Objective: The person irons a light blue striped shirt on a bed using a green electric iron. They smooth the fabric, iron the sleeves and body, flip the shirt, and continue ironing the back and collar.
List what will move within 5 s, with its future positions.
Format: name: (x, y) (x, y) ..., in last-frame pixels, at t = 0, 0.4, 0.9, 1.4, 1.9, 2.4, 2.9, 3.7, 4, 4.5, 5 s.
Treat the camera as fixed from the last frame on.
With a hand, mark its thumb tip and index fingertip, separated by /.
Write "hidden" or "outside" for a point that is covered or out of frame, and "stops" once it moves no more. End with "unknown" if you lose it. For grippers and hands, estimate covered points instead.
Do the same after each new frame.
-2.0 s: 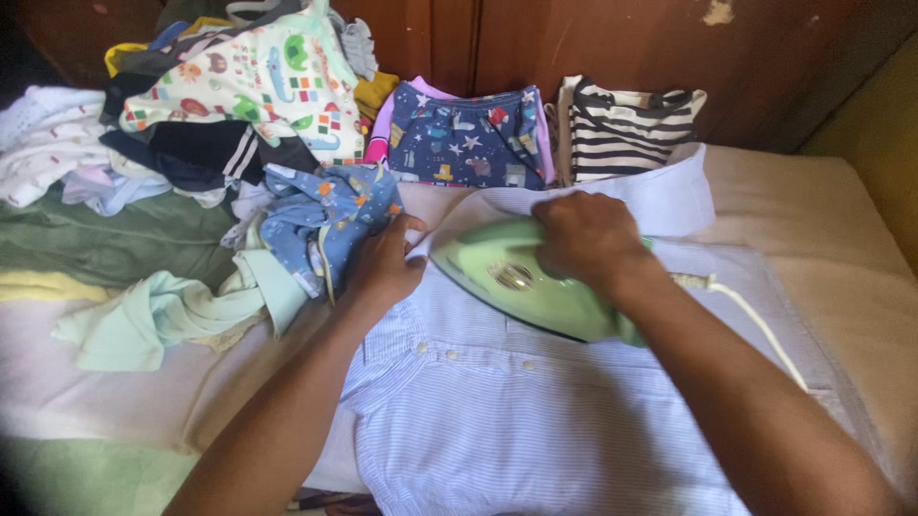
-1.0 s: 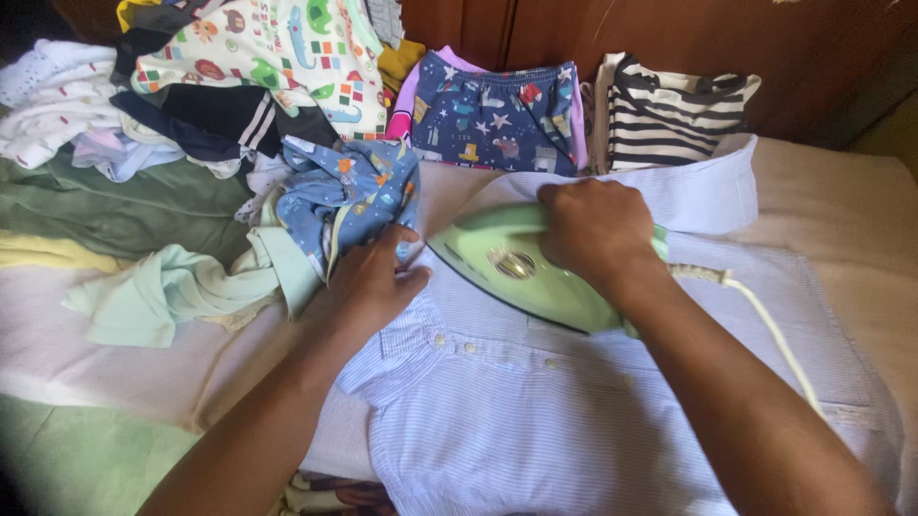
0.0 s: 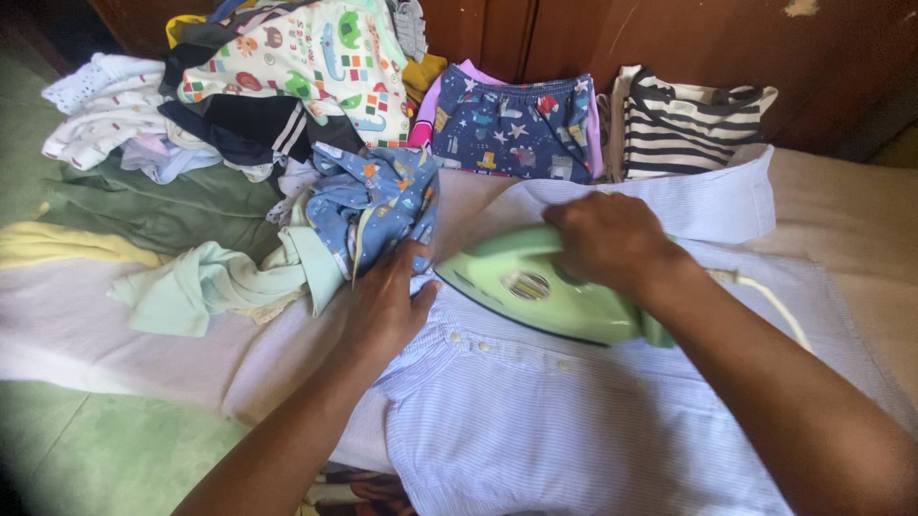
green electric iron: (548, 290) (539, 286) (584, 304) (607, 308) (557, 310) (636, 310) (599, 299) (583, 283) (567, 279) (590, 286) (587, 293)
left hand: (435, 284)/(423, 252) (430, 284)/(424, 255) (430, 282)/(427, 258) (431, 284)/(428, 264) (432, 286)/(432, 268) (429, 287)/(432, 272) (431, 285)/(432, 271) (432, 287)/(431, 275) (430, 287)/(432, 275) (433, 288)/(433, 275) (538, 249)/(533, 206)
right hand: (568, 257)/(553, 235) (554, 253)/(546, 230) (599, 283)/(587, 250) (623, 288)/(612, 249) (579, 281)/(568, 254) (649, 288)/(652, 259) (618, 270)/(621, 249) (591, 250)/(601, 228) (573, 248)/(581, 222) (603, 253)/(602, 228) (600, 259)/(595, 231)

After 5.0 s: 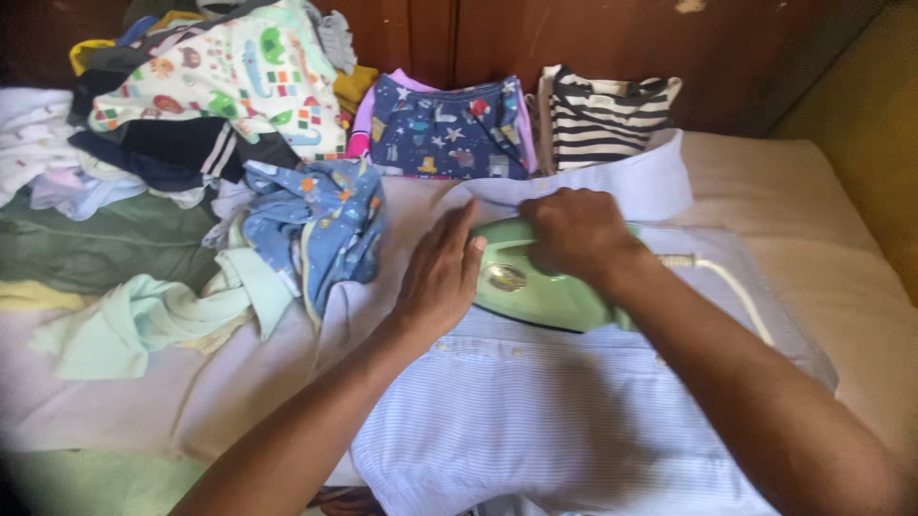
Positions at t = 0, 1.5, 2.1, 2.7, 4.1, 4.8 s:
green electric iron: (534, 281) (686, 290) (750, 277) (704, 268) (909, 290) outside
left hand: (482, 243)/(473, 203) (495, 284)/(486, 241) (496, 285)/(486, 242) (560, 275)/(547, 232) (564, 274)/(551, 233) (447, 243)/(418, 209)
right hand: (541, 248)/(535, 221) (695, 271)/(693, 247) (757, 263)/(763, 237) (698, 244)/(692, 221) outside outside

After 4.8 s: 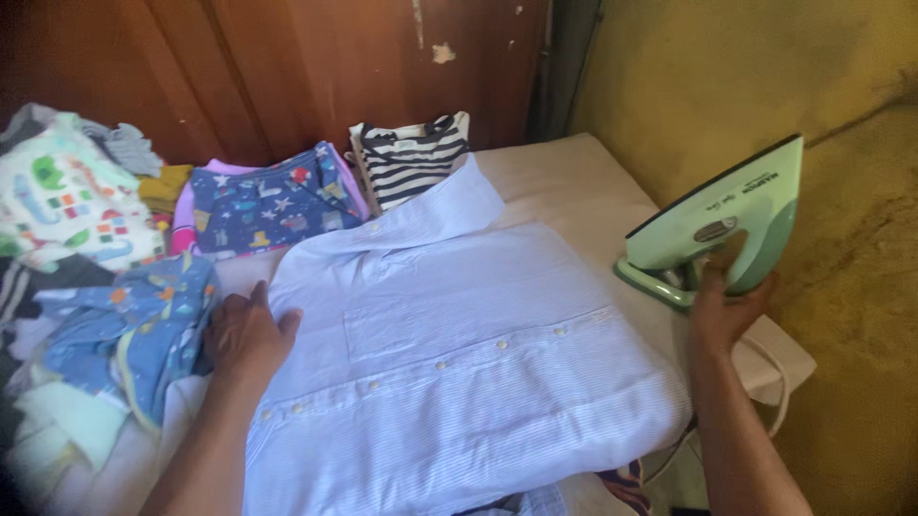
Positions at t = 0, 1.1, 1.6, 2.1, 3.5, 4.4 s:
green electric iron: (717, 229) (639, 246) stops
light blue striped shirt: (438, 351) (455, 327) (378, 193) (536, 160) (408, 310) (416, 318)
left hand: (298, 316)/(260, 295) (373, 388)/(384, 365) unknown
right hand: (717, 268)/(758, 260) (458, 146)/(462, 132) (603, 25)/(601, 34) (704, 38)/(718, 4) (596, 323)/(596, 303) (622, 332)/(617, 322)

